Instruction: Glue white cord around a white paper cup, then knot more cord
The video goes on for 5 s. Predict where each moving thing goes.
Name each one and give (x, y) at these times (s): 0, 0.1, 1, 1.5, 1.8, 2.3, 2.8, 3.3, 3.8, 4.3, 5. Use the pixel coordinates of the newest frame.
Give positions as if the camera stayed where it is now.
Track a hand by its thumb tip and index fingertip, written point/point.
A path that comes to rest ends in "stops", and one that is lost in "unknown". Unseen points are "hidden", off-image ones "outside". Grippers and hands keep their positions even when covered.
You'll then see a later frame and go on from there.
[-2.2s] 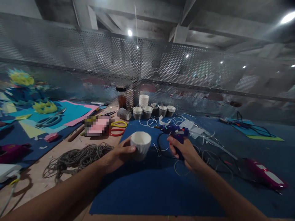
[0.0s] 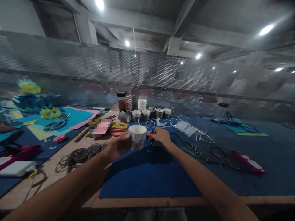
white paper cup: (137, 138) (138, 139) (141, 142) (142, 143) (142, 143) (143, 145) (142, 142) (144, 145) (140, 140) (142, 141) (140, 137)
left hand: (130, 135)/(141, 131) (131, 136)/(142, 131) (135, 143)/(143, 136) (138, 145)/(144, 136) (137, 145)/(144, 135) (141, 149)/(146, 137) (138, 145)/(145, 135) (141, 150)/(145, 137) (135, 142)/(143, 132) (139, 146)/(142, 135) (137, 141)/(141, 131)
right hand: (148, 134)/(155, 134) (149, 133)/(154, 135) (147, 132)/(147, 134) (148, 133)/(147, 135) (149, 132)/(147, 135) (150, 138)/(150, 137) (149, 132)/(147, 134) (149, 138)/(149, 137) (148, 131)/(147, 133) (150, 135)/(150, 136) (148, 129)/(148, 133)

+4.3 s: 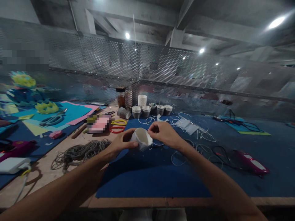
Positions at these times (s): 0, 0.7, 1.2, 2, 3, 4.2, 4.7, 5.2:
white paper cup: (142, 139) (140, 135) (139, 134) (139, 135) (138, 133) (141, 133) (139, 138) (140, 139)
left hand: (138, 144)/(141, 132) (136, 140)/(140, 128) (137, 139)/(138, 126) (139, 142)/(138, 126) (138, 139)/(136, 125) (128, 124)/(135, 124) (133, 129)/(133, 130) (135, 132)/(135, 132)
right hand: (150, 133)/(150, 134) (148, 126)/(148, 130) (149, 123)/(147, 128) (149, 131)/(151, 134) (149, 124)/(150, 130) (139, 141)/(142, 123) (140, 149)/(137, 128) (140, 149)/(137, 130)

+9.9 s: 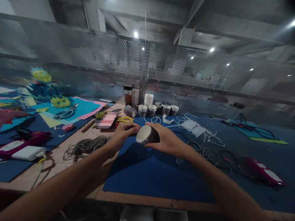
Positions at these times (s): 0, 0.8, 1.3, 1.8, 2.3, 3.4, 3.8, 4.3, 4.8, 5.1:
white paper cup: (147, 135) (148, 133) (147, 134) (146, 132) (146, 131) (148, 128) stops
left hand: (141, 128)/(141, 129) (140, 127)/(140, 127) (141, 129)/(140, 129) (138, 125)/(140, 126) (139, 127)/(139, 127) (140, 128)/(141, 127) (138, 127)/(141, 123) (139, 128)/(140, 127) stops
right hand: (147, 147)/(145, 124) (149, 142)/(145, 121) (149, 142)/(144, 123) (148, 140)/(146, 121) (149, 139)/(145, 121) (151, 134)/(150, 116) (150, 134)/(148, 118) (151, 132)/(151, 116) (152, 132)/(150, 118) (154, 131)/(149, 120)

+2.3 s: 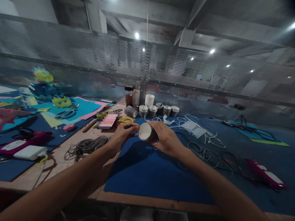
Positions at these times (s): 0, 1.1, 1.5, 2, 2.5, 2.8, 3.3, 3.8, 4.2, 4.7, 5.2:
left hand: (141, 127)/(140, 127) (141, 129)/(142, 127) (139, 128)/(142, 123) (140, 129)/(141, 127) (140, 129)/(141, 128) (141, 129)/(142, 128) (142, 131)/(139, 132) (141, 129)/(141, 128) (142, 132)/(140, 132) (142, 130)/(141, 129) (142, 133)/(140, 131)
right hand: (150, 139)/(147, 122) (152, 135)/(152, 117) (151, 135)/(150, 118) (153, 132)/(153, 117) (154, 132)/(152, 118) (155, 132)/(150, 120) (153, 136)/(145, 126) (153, 133)/(150, 121) (153, 134)/(146, 125) (154, 133)/(150, 121) (154, 135)/(147, 123)

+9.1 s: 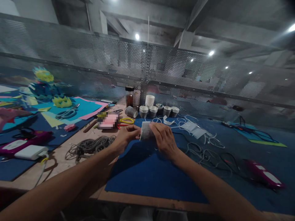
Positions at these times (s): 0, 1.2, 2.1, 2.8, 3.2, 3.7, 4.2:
white paper cup: (147, 131) (150, 130) (148, 135) (148, 139) (148, 140) (151, 148) (153, 151)
left hand: (143, 132)/(141, 133) (140, 127)/(142, 127) (150, 142)/(151, 129) (151, 148)/(155, 135) (152, 152)/(152, 133) (153, 160)/(156, 140) (155, 163)/(158, 143)
right hand: (155, 136)/(150, 124) (150, 136)/(155, 120) (150, 146)/(156, 130) (159, 139)/(159, 133) (160, 136)/(159, 134) (160, 137)/(158, 136) (161, 142)/(158, 140)

